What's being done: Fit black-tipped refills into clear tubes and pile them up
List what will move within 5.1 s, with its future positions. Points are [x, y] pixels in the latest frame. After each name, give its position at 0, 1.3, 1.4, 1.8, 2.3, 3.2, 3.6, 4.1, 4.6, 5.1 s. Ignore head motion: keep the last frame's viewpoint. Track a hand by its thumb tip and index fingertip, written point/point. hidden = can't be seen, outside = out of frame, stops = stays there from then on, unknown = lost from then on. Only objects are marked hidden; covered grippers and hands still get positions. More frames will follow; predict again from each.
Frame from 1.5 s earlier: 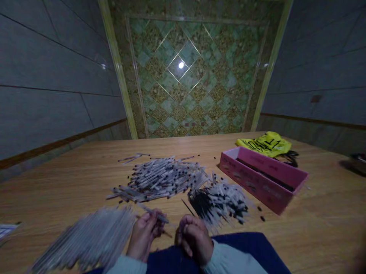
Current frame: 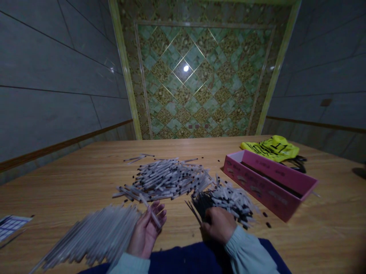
clear pen tube: hidden hidden hidden hidden [154, 201] [163, 215] [166, 217] [167, 217] [168, 219] [166, 216]
left hand: [155, 209]/[158, 203] [157, 214]/[159, 202] [158, 213]/[161, 201] [155, 207]/[164, 198] [157, 206]/[165, 200] [172, 215]/[174, 212] [173, 216]/[173, 216] [173, 215]/[175, 217] stops
right hand: [207, 224]/[208, 224] [218, 192]/[221, 190] [218, 191]/[222, 189] [214, 194]/[213, 189] [196, 210]/[192, 205] [184, 222]/[182, 227] [181, 235]/[183, 241] [180, 233]/[185, 238] [180, 226]/[177, 245] [174, 231]/[182, 246]

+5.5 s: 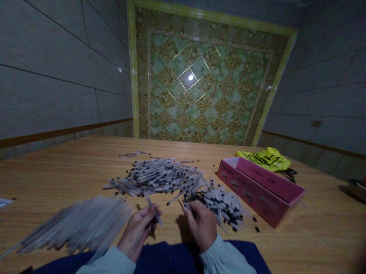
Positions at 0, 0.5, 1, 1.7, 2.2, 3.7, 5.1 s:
clear pen tube: [154, 210] [163, 221] [164, 232] [155, 211] stops
left hand: [158, 206]/[159, 207] [166, 213]/[170, 210] [166, 222]/[175, 226] [162, 210]/[163, 207] [160, 211]/[160, 210] stops
right hand: [187, 208]/[187, 211] [214, 195]/[215, 192] [182, 206]/[178, 201] [173, 217]/[173, 226] [174, 214]/[173, 229] [170, 219]/[170, 230] [168, 224]/[173, 223]

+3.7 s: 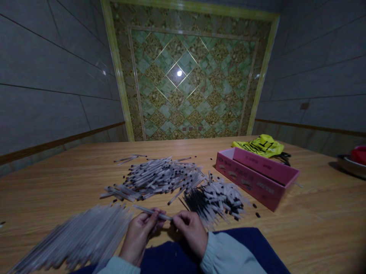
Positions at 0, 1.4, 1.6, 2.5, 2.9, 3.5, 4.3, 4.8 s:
clear pen tube: [153, 213] [153, 213] [150, 212] [138, 210] [118, 216] hidden hidden hidden
clear pen tube: [177, 196] [177, 196] [177, 196] [177, 196] [177, 196] [177, 196] [176, 197] [161, 194]
thin black pen refill: hidden hidden hidden [158, 233] [165, 208] [202, 197] hidden hidden
left hand: [161, 211]/[161, 211] [160, 210]/[161, 212] [158, 210]/[160, 211] [141, 202]/[143, 199] [122, 217]/[118, 218] [146, 218]/[147, 220] [161, 225]/[164, 228] [159, 224]/[164, 226]
right hand: [171, 219]/[173, 229] [170, 224]/[175, 222] [173, 224]/[176, 223] [168, 250]/[170, 248] [177, 226]/[177, 230] [207, 197]/[208, 196] [180, 202]/[178, 201] [162, 206]/[162, 203]

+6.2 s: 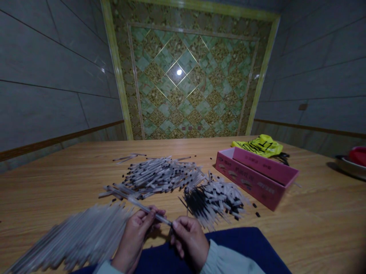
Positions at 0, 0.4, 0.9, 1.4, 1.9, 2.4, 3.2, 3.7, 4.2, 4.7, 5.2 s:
clear pen tube: [150, 212] [149, 211] [150, 212] [151, 211] [150, 211] [151, 211] [151, 211] [146, 210] [145, 209] [141, 209] [140, 201]
left hand: [157, 209]/[160, 211] [157, 210]/[161, 212] [158, 209]/[161, 211] [159, 211]/[161, 212] [158, 210]/[160, 211] [159, 211]/[161, 212] [159, 211]/[161, 213] [153, 207]/[156, 209] [153, 207]/[155, 209] [148, 205]/[151, 206] [147, 205]/[147, 200]
right hand: [174, 220]/[173, 234] [169, 227]/[172, 230] [171, 225]/[172, 234] [170, 229]/[172, 232] [169, 230]/[172, 229] [171, 227]/[172, 235] [171, 230]/[172, 234] [176, 221]/[178, 225] [212, 190]/[211, 187] [185, 221]/[184, 223] [210, 204]/[212, 205]

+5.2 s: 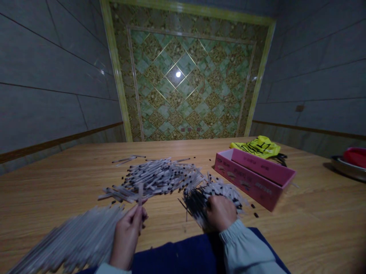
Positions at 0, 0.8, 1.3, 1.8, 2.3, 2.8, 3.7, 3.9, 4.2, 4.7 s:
clear pen tube: [140, 202] [162, 225] [161, 229] [160, 230] [159, 231] [152, 220] [154, 219] [139, 217] [106, 219] hidden
left hand: [147, 207]/[147, 202] [161, 227]/[170, 222] [160, 229]/[163, 236] [165, 224]/[163, 242] [164, 230]/[166, 236] [159, 217]/[160, 226] [162, 220]/[166, 214] [148, 214]/[151, 207] [108, 218]/[114, 210] [117, 218]/[122, 210]
right hand: [209, 205]/[211, 207] [178, 218]/[179, 238] [174, 232]/[176, 241] [180, 228]/[177, 231] [175, 231]/[179, 239] [218, 189]/[217, 187] [181, 232]/[177, 232] [188, 222]/[186, 222] [188, 222]/[185, 222] [185, 213]/[180, 204]

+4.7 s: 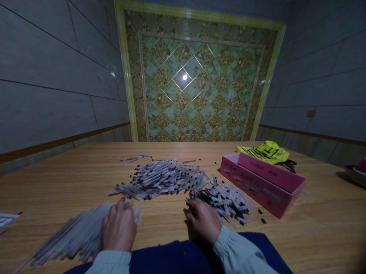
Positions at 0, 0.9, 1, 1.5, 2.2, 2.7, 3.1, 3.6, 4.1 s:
clear pen tube: hidden [174, 198] [167, 206] [159, 210] [160, 212] stops
left hand: [126, 213]/[130, 206] [164, 206]/[171, 203] [158, 203]/[166, 198] [160, 209]/[159, 204] [162, 208]/[160, 210] stops
right hand: [190, 214]/[186, 205] [182, 202]/[181, 205] [181, 214]/[181, 218] [184, 218]/[177, 231] [175, 230]/[179, 236] [176, 229]/[179, 234] [176, 230]/[178, 236] [177, 231]/[179, 234] [178, 227]/[178, 233]

